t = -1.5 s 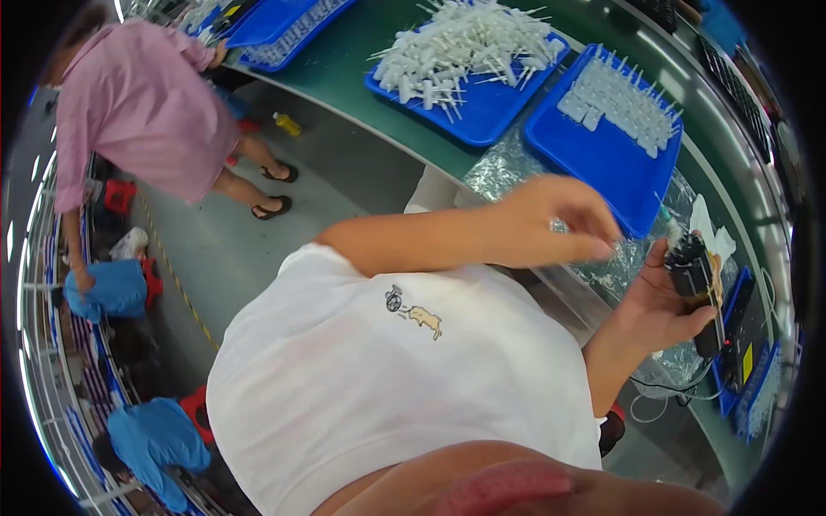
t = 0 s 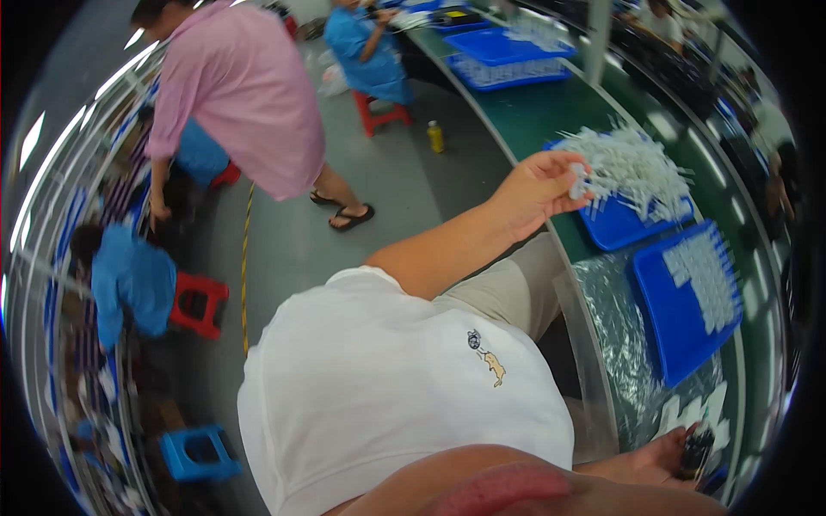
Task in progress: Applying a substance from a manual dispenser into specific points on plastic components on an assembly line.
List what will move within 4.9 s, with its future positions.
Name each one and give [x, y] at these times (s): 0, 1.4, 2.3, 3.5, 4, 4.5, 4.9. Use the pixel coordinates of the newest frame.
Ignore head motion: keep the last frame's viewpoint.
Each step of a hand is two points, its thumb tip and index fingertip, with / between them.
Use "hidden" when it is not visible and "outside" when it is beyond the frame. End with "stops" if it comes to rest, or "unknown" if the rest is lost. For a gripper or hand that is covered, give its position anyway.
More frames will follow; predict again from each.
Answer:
black glue dispenser with green needle tip and yellow tape: [697, 451] hidden [660, 480] [654, 446] [652, 446] [661, 439] [659, 441]
white plastic component pair with two wire leads: [578, 181] [493, 219] [682, 335] [668, 351] [668, 352] [670, 352] [675, 356]
left hand: [571, 171]/[581, 155] [482, 223]/[489, 197] [671, 341]/[689, 320] [656, 358]/[668, 361] [657, 361]/[667, 360] [659, 361]/[663, 365] [660, 368]/[665, 373]
right hand: [701, 477]/[715, 442] [710, 341]/[707, 316] [657, 507]/[689, 485] [618, 472]/[682, 447] [610, 469]/[683, 446] [622, 463]/[695, 443] [620, 465]/[691, 442]

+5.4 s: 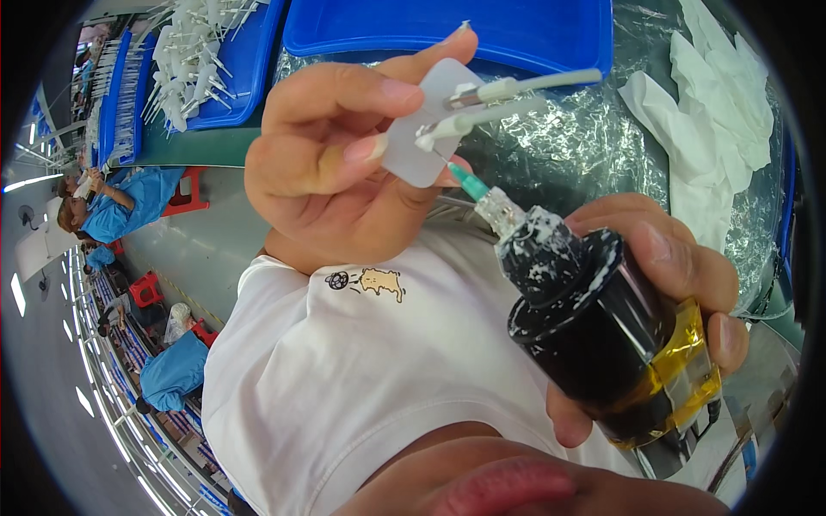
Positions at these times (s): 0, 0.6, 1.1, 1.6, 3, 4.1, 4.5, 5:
white plastic component pair with two wire leads: [432, 123] [431, 131] [424, 128] [423, 134] [422, 139] [415, 132] [411, 128] [422, 134]
left hand: [396, 165]/[392, 124] [400, 179]/[368, 120] [414, 179]/[349, 109] [402, 172]/[355, 104] [350, 174]/[357, 126] [367, 156]/[343, 120] [353, 164]/[336, 162] [351, 174]/[348, 205]
right hand: [520, 426]/[721, 322] [517, 439]/[732, 331] [507, 437]/[754, 313] [511, 443]/[767, 319] [532, 444]/[758, 319] [539, 448]/[755, 323] [520, 435]/[736, 306] [531, 442]/[734, 313]

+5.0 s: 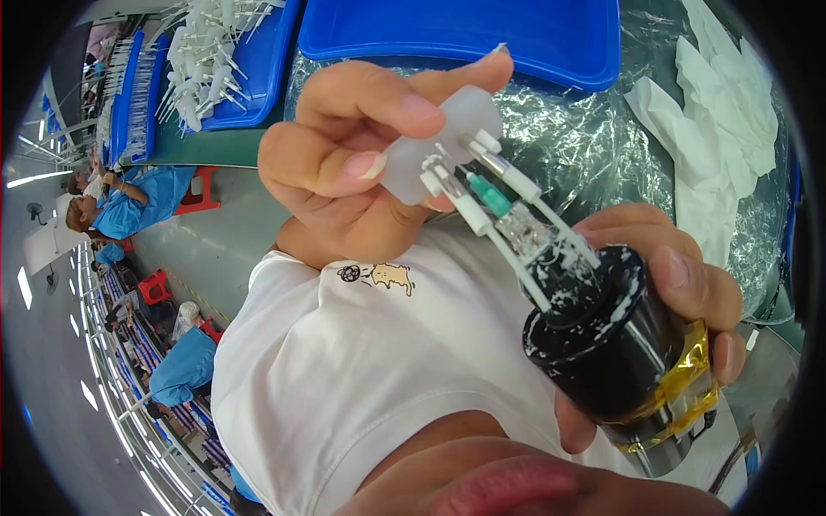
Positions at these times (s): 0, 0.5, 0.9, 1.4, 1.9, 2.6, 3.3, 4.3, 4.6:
black glue dispenser with green needle tip and yellow tape: [617, 351] [618, 349] [613, 344] [599, 341] [604, 342] [603, 343] [605, 343] [603, 344] [614, 340]
white plastic component pair with two wire leads: [441, 146] [436, 137] [437, 137] [423, 139] [426, 140] [418, 129] [411, 118] [409, 124] [398, 113]
left hand: [371, 183]/[369, 214] [406, 198]/[362, 203] [432, 213]/[353, 185] [386, 197]/[355, 178] [405, 191]/[348, 164] [413, 194]/[351, 100] [371, 157]/[351, 55] [380, 145]/[356, 47] [358, 138]/[359, 59]
right hand: [540, 447]/[738, 324] [522, 446]/[740, 335] [518, 430]/[725, 332] [509, 433]/[752, 342] [516, 436]/[744, 343] [506, 419]/[750, 340] [510, 426]/[747, 346] [517, 430]/[750, 355] [543, 438]/[737, 314]

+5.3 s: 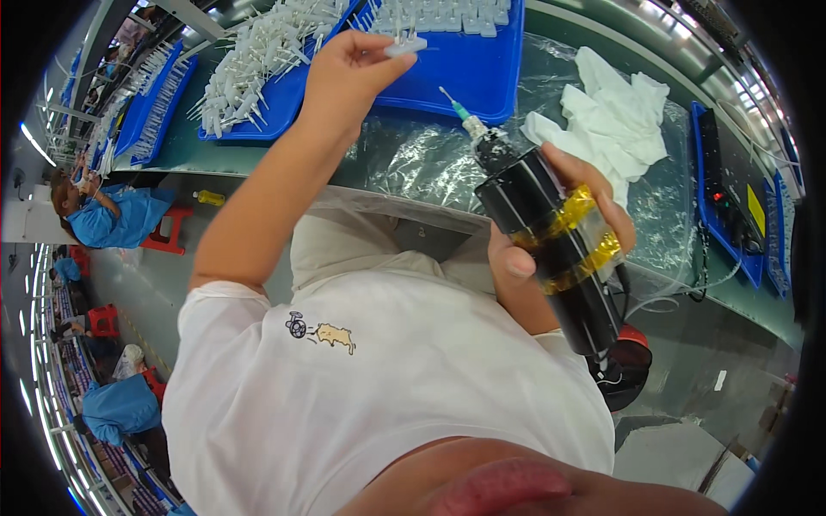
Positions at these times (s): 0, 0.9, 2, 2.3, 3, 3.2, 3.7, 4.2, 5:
black glue dispenser with green needle tip and yellow tape: [552, 245] [546, 249] [541, 250] [541, 244] [541, 244] [541, 248] [526, 242] [533, 244] [479, 238]
white plastic component pair with two wire leads: [405, 45] [434, 76] hidden hidden hidden hidden hidden hidden hidden
white plastic component pair with two wire leads: hidden hidden hidden hidden outside [244, 27] [325, 110] [355, 120] [376, 134]
left hand: [408, 62]/[393, 45] [460, 67]/[450, 45] [415, 13]/[392, 10] outside outside [237, 24]/[248, 15] [311, 115]/[321, 72] [340, 127]/[339, 91] [387, 157]/[379, 152]
right hand: [522, 285]/[600, 195] [500, 272]/[594, 194] [500, 276]/[585, 194] [501, 273]/[591, 190] [494, 263]/[577, 189] [485, 252]/[588, 202] [469, 246]/[544, 188] [478, 267]/[527, 188] [454, 295]/[520, 207]

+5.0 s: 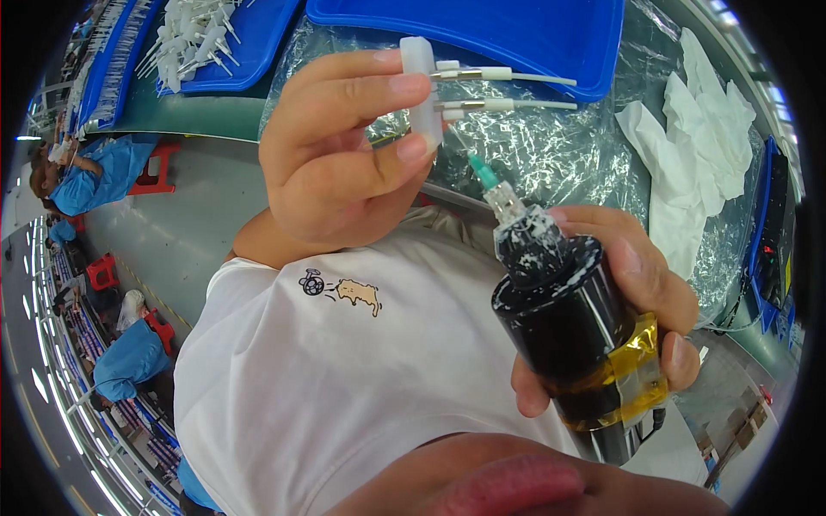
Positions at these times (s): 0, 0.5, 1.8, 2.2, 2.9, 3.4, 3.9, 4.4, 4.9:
black glue dispenser with green needle tip and yellow tape: [578, 335] [563, 323] [560, 323] [563, 323] [565, 325] [566, 326] [564, 329] [575, 328] hidden
white plastic component pair with two wire leads: [423, 93] [424, 103] [435, 98] [433, 104] [438, 119] [436, 116] [444, 118] [435, 108] [437, 100]
left hand: [436, 126]/[435, 143] [439, 143]/[430, 154] [445, 141]/[407, 130] [431, 154]/[374, 119] [420, 166]/[377, 108] [418, 156]/[370, 107] [423, 162]/[385, 117] [416, 166]/[350, 86] [428, 159]/[329, 78]
right hand: [523, 391]/[650, 331] [509, 384]/[645, 320] [501, 388]/[656, 319] [501, 394]/[667, 318] [502, 396]/[682, 314] [501, 398]/[687, 314] [499, 400]/[694, 319] [501, 405]/[706, 316] unknown

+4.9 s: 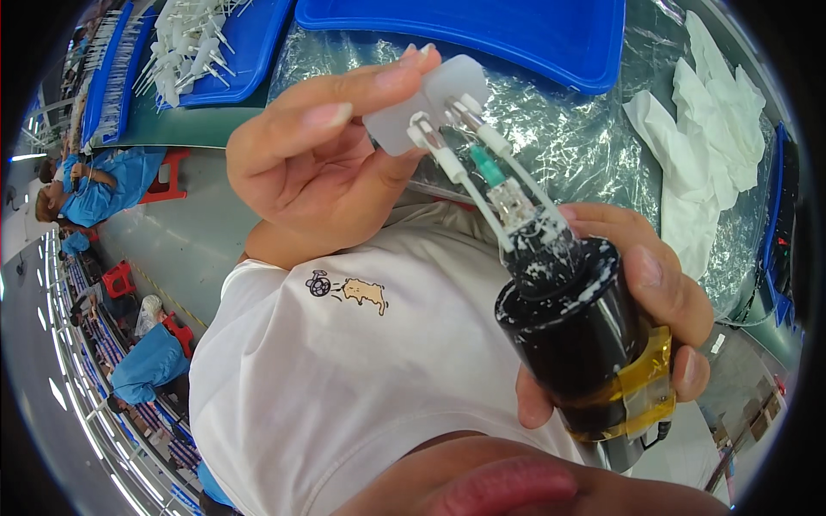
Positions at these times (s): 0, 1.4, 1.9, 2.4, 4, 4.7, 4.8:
black glue dispenser with green needle tip and yellow tape: hidden [564, 329] [566, 327] [573, 331] [602, 343] [615, 379] [614, 381]
white plastic component pair with two wire leads: [426, 104] [415, 120] [406, 117] [405, 109] [412, 82] outside outside
left hand: [424, 163]/[309, 94] [426, 155]/[373, 155] [420, 158]/[347, 142] [400, 157]/[336, 112] [392, 113]/[331, 66] [479, 4]/outside [460, 12]/outside

